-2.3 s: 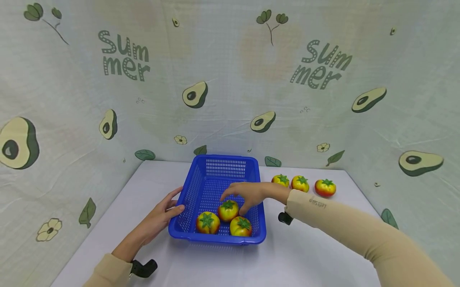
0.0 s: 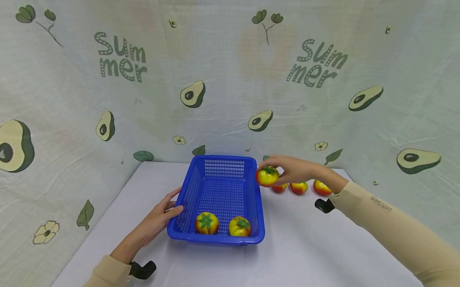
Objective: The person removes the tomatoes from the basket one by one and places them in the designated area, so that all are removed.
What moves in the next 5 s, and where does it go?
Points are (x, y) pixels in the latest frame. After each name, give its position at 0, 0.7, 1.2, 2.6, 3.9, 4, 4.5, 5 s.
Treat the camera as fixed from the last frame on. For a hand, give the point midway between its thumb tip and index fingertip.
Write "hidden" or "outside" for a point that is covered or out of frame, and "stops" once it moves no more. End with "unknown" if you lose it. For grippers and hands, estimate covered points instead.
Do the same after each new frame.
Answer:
yellow-red tomato: (267, 176) (287, 187) (289, 200) (285, 204) stops
right hand: (268, 179) (289, 193) (290, 205) (290, 206) (262, 178) (257, 178) (241, 178) (226, 186)

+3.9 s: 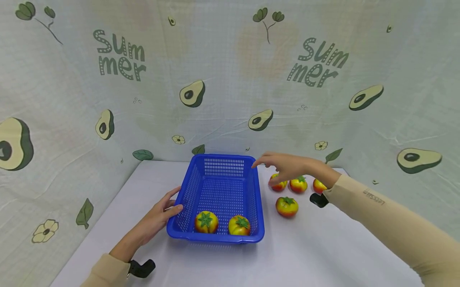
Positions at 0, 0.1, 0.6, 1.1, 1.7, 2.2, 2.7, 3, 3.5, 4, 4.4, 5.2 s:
yellow-red tomato: (206, 222) (206, 222) (206, 222) (206, 222) (206, 222) (206, 222) (206, 222) (205, 222) (207, 219) (226, 193) (249, 180) (301, 183)
right hand: (262, 178) (257, 178) (241, 178) (226, 186) (212, 205) (205, 217) (204, 225) (204, 228) (204, 223) (225, 196) (251, 180) (304, 184)

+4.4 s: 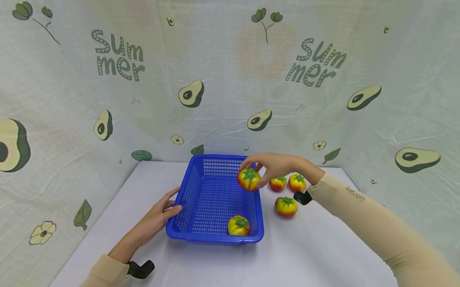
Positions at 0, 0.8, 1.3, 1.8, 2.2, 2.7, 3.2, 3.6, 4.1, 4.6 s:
yellow-red tomato: (249, 179) (300, 183) (314, 190) (312, 200) (311, 203) stops
right hand: (250, 180) (303, 183) (317, 192) (317, 201) (315, 203) (314, 204) (316, 200) (312, 190) (285, 187) (256, 194)

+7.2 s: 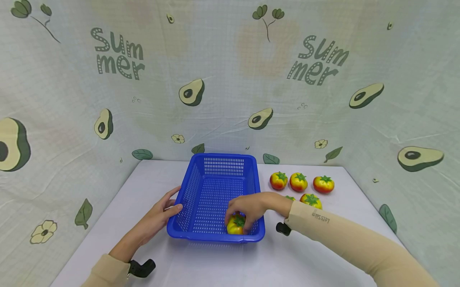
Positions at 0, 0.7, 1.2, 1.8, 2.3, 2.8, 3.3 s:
yellow-red tomato: (237, 225) (241, 206) (271, 182) (309, 179) (331, 186) (334, 193) (336, 200)
right hand: (235, 233) (240, 210) (271, 186) (311, 180) (333, 188) (336, 195) (337, 201)

